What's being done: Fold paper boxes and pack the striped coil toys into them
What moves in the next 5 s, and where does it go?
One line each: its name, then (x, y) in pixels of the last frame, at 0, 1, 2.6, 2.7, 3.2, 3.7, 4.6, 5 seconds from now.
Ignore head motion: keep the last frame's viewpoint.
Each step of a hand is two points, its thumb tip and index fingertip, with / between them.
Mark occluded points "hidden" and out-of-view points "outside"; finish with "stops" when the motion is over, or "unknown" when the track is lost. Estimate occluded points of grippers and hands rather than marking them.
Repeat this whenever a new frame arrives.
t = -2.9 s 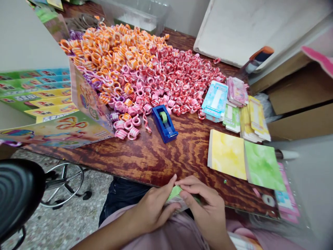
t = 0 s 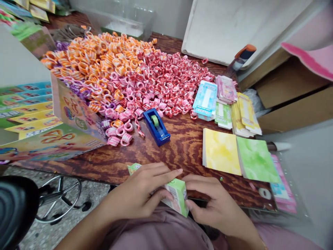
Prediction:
green paper box with window: (169, 193) (162, 181) (156, 174) (154, 169) (131, 167) (136, 166) stops
red and white striped coil toy: hidden hidden hidden hidden (174, 133) (175, 176) (183, 178) (179, 173)
left hand: (169, 192)/(186, 171) (160, 184)/(174, 166) (157, 178)/(145, 153) (155, 174)/(141, 150) (155, 170)/(159, 154) (184, 175)/(184, 173) (159, 168)/(162, 161) (145, 172)/(147, 161)
right hand: (184, 201)/(174, 201) (185, 188)/(184, 179) (183, 144)/(168, 159) (173, 124)/(172, 133) (179, 131)/(179, 139) (177, 175)/(177, 177) (218, 180)/(213, 181) (222, 182)/(204, 177)

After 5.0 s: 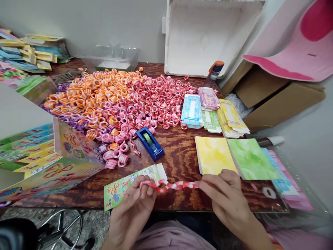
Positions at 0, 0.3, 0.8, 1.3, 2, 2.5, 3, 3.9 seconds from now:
green paper box with window: (133, 185) (133, 185) (133, 185) (134, 186) (158, 190) (165, 194) (163, 190) (162, 189)
red and white striped coil toy: (171, 185) (158, 188) (158, 196) (198, 193) (234, 191) (207, 194) (195, 185) (176, 186)
left hand: (138, 190)/(141, 179) (136, 178)/(126, 175) (136, 175)/(129, 176) (155, 183)/(147, 169) (157, 201)/(153, 177) (168, 210)/(163, 184) (167, 205)/(160, 179) (166, 204)/(157, 180)
right hand: (212, 188)/(196, 186) (188, 219)/(172, 206) (180, 216)/(176, 209) (190, 190)/(187, 188) (216, 188)/(212, 188) (176, 189)/(182, 192) (208, 195)/(202, 174) (187, 196)/(176, 178)

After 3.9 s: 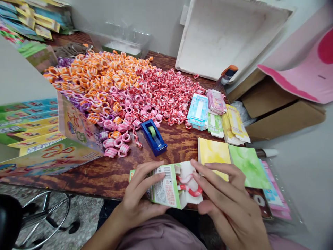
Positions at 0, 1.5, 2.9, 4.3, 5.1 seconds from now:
green paper box with window: (165, 185) (163, 184) (162, 197) (166, 184) (177, 184)
red and white striped coil toy: (188, 185) (171, 179) (168, 201) (166, 184) hidden
left hand: (169, 200)/(166, 176) (167, 194)/(155, 188) (175, 200)/(182, 193) (175, 189)/(178, 179) (161, 183)/(175, 182)
right hand: (198, 196)/(190, 177) (178, 196)/(172, 176) (180, 192)/(164, 205) (186, 193)/(183, 185) (184, 187)/(190, 185)

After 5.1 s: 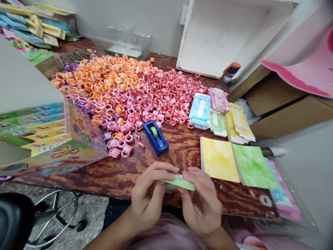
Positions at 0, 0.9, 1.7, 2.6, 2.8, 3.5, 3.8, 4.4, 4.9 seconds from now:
green paper box with window: (178, 183) (176, 194) (178, 192) (158, 194) (147, 194) (155, 195) (156, 195) (157, 196) (158, 179)
left hand: (162, 182)/(176, 180) (173, 197)/(175, 189) (175, 205)/(170, 186) (151, 194)/(147, 184) (141, 168)/(142, 167) (161, 156)/(163, 149) (160, 154)/(162, 151) (157, 154)/(158, 154) (153, 208)/(158, 174)
right hand: (185, 186)/(190, 183) (193, 200)/(186, 199) (187, 200)/(179, 199) (177, 200)/(190, 173) (172, 187)/(169, 180) (161, 138)/(160, 147) (165, 148)/(166, 156) (173, 158)/(173, 166) (171, 191)/(167, 199)

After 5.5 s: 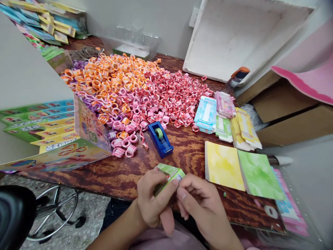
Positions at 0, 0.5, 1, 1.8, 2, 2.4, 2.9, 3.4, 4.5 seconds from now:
green paper box with window: (169, 176) (163, 172) (167, 182) (169, 180) (170, 180) (170, 179) (167, 183) (173, 200) (162, 188)
red and white striped coil toy: hidden hidden hidden hidden hidden hidden hidden (173, 204) (160, 195)
piece of clear tape: (178, 186) (177, 190) (178, 191) (179, 194) (177, 196) hidden hidden hidden hidden
left hand: (173, 233)/(177, 184) (165, 207)/(167, 171) (169, 228)/(170, 176) (180, 208)/(178, 184) (177, 203)/(175, 184) (174, 200)/(175, 181) (174, 181)/(169, 178) unknown
right hand: (176, 186)/(178, 202) (178, 191)/(181, 211) (180, 191)/(179, 209) (175, 191)/(178, 206) (175, 191)/(176, 208) (171, 187)/(173, 203) (167, 186)/(170, 194) (175, 204)/(170, 188) (170, 142)/(169, 149)

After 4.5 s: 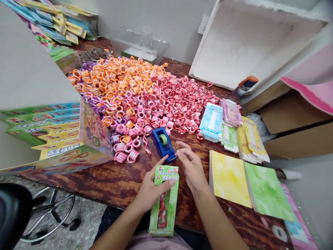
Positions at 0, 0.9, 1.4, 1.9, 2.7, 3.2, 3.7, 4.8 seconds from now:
green paper box with window: (164, 201) (164, 201) (163, 199) (171, 207) (174, 226) (152, 204) (161, 190) (163, 192)
red and white striped coil toy: (162, 209) (163, 209) hidden hidden hidden hidden (162, 197) (165, 199)
left hand: (177, 181)/(173, 163) (174, 181)/(174, 169) (179, 204)/(178, 182) (183, 215)/(176, 210) (185, 239)/(179, 230) (165, 214)/(164, 198) (167, 169)/(166, 166) (167, 172)/(168, 165)
right hand: (175, 151)/(173, 157) (183, 166)/(182, 172) (195, 200)/(186, 173) (188, 203)/(179, 176) (193, 228)/(169, 197) (176, 187)/(174, 180) (171, 153)/(171, 159) (187, 172)/(185, 178)

